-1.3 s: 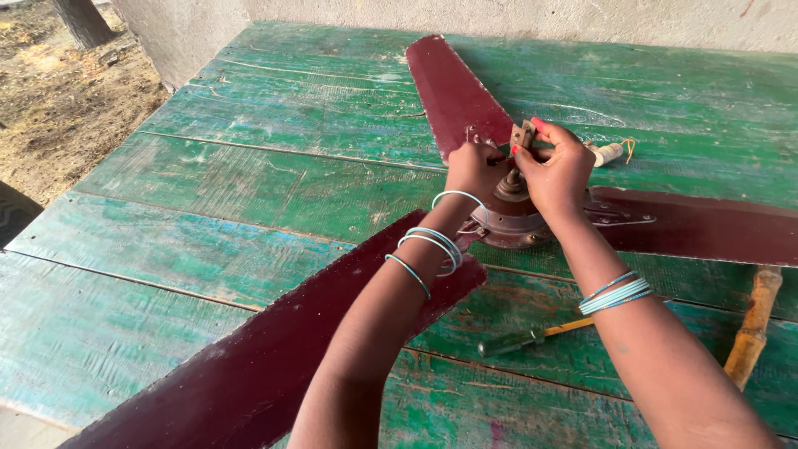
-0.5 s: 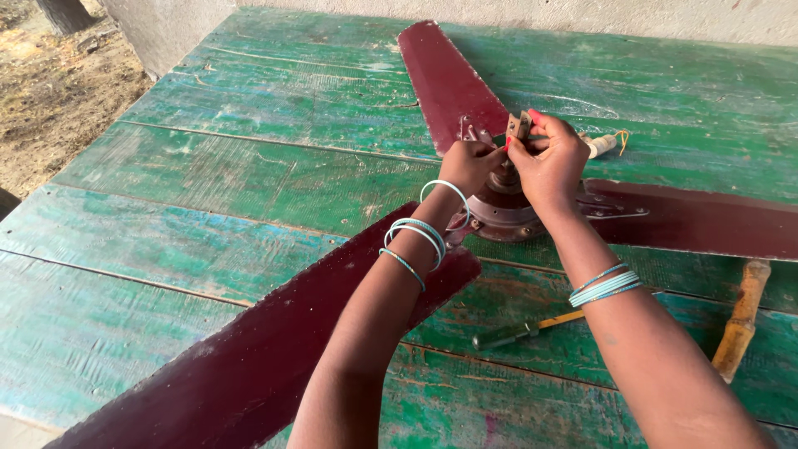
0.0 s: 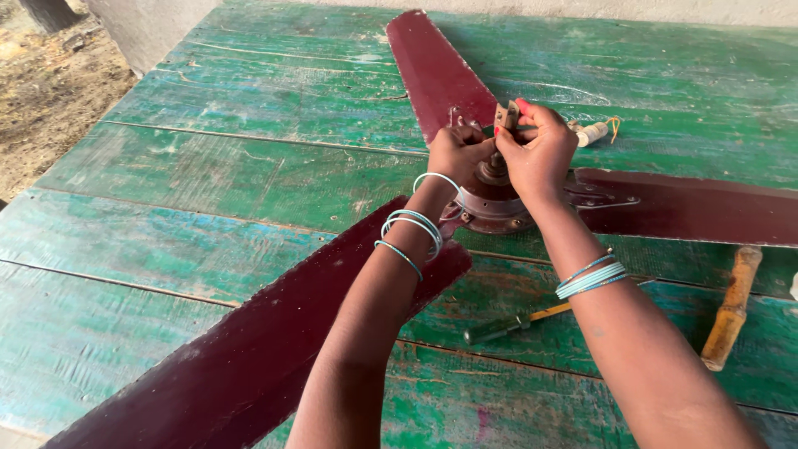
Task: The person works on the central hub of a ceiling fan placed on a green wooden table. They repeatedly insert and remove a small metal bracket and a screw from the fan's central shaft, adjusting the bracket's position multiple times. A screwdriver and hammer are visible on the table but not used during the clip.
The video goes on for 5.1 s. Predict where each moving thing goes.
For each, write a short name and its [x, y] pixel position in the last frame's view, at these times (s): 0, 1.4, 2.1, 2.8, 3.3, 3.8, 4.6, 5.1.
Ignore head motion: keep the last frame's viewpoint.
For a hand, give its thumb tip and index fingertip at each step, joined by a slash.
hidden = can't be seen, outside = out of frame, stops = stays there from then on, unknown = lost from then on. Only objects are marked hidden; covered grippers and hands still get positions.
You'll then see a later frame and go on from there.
left hand: [494, 144]/[487, 149] [475, 116]/[479, 116] [494, 124]/[488, 115] [488, 129]/[486, 115] [484, 135]/[492, 122] [489, 122]/[486, 117] stops

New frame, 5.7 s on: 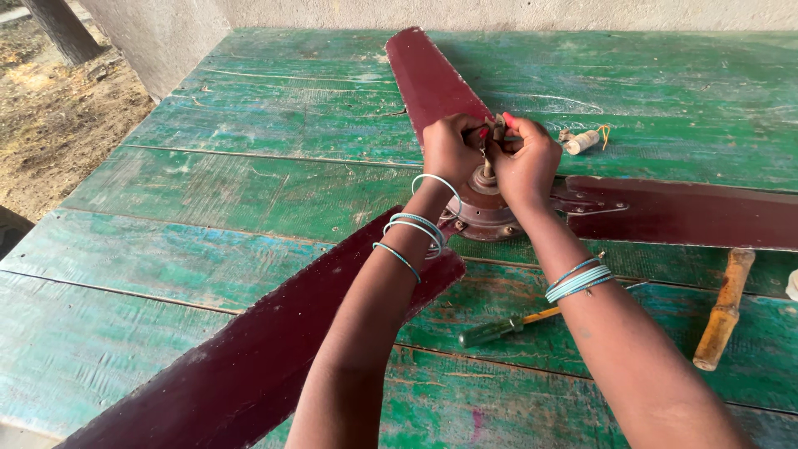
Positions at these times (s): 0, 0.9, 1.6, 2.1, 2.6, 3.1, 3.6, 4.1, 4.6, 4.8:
left hand: [478, 135]/[478, 124] [474, 125]/[479, 120] [481, 119]/[476, 131] [483, 126]/[489, 116] [476, 119]/[480, 118] [476, 121]/[480, 121] [478, 123]/[482, 118] [487, 128]/[488, 119] [478, 125]/[483, 120] [478, 122]/[482, 123]
right hand: [489, 140]/[502, 115] [504, 135]/[496, 118] [496, 137]/[503, 110] [498, 130]/[505, 109] [494, 133]/[501, 111] [495, 133]/[503, 112] [501, 128]/[509, 125] stops

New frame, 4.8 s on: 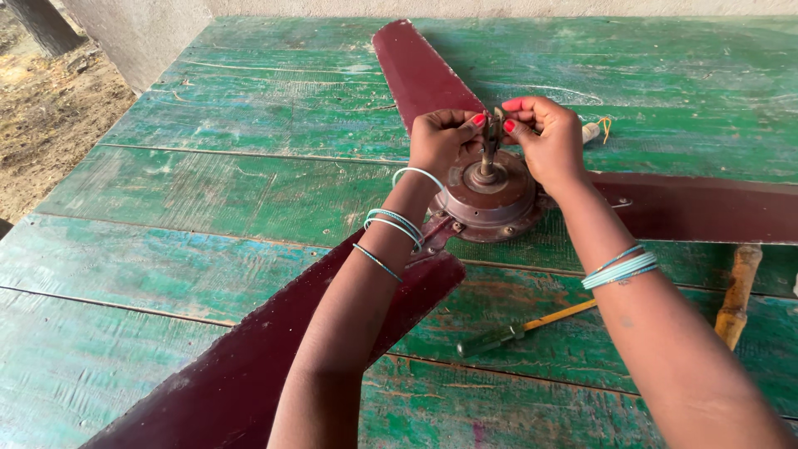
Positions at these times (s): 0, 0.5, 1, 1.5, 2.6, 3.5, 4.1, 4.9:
left hand: [477, 119]/[481, 121] [478, 126]/[479, 123] [479, 134]/[482, 123] [477, 129]/[475, 123] [477, 128]/[473, 125] [469, 142]/[462, 141] [471, 135]/[462, 124] [471, 132]/[469, 117]
right hand: [507, 123]/[502, 108] [508, 126]/[507, 120] [512, 130]/[509, 121] [504, 123]/[501, 117] [507, 126]/[513, 120] stops

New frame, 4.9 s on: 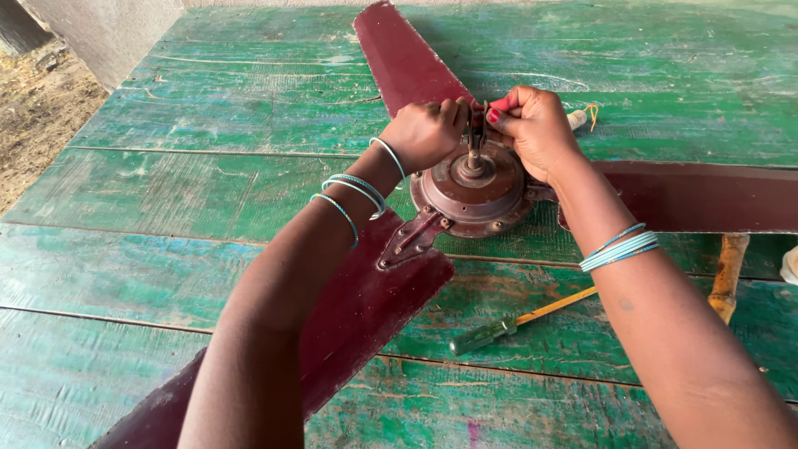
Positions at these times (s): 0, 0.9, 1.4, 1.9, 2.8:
left hand: [457, 124]/[456, 109] [453, 112]/[454, 116] [451, 100]/[447, 107] [450, 110]/[453, 105] [458, 163]/[458, 158]
right hand: [493, 116]/[497, 111] [491, 113]/[494, 109] [491, 114]/[492, 109] [492, 116]/[494, 112] [562, 121]/[554, 119]

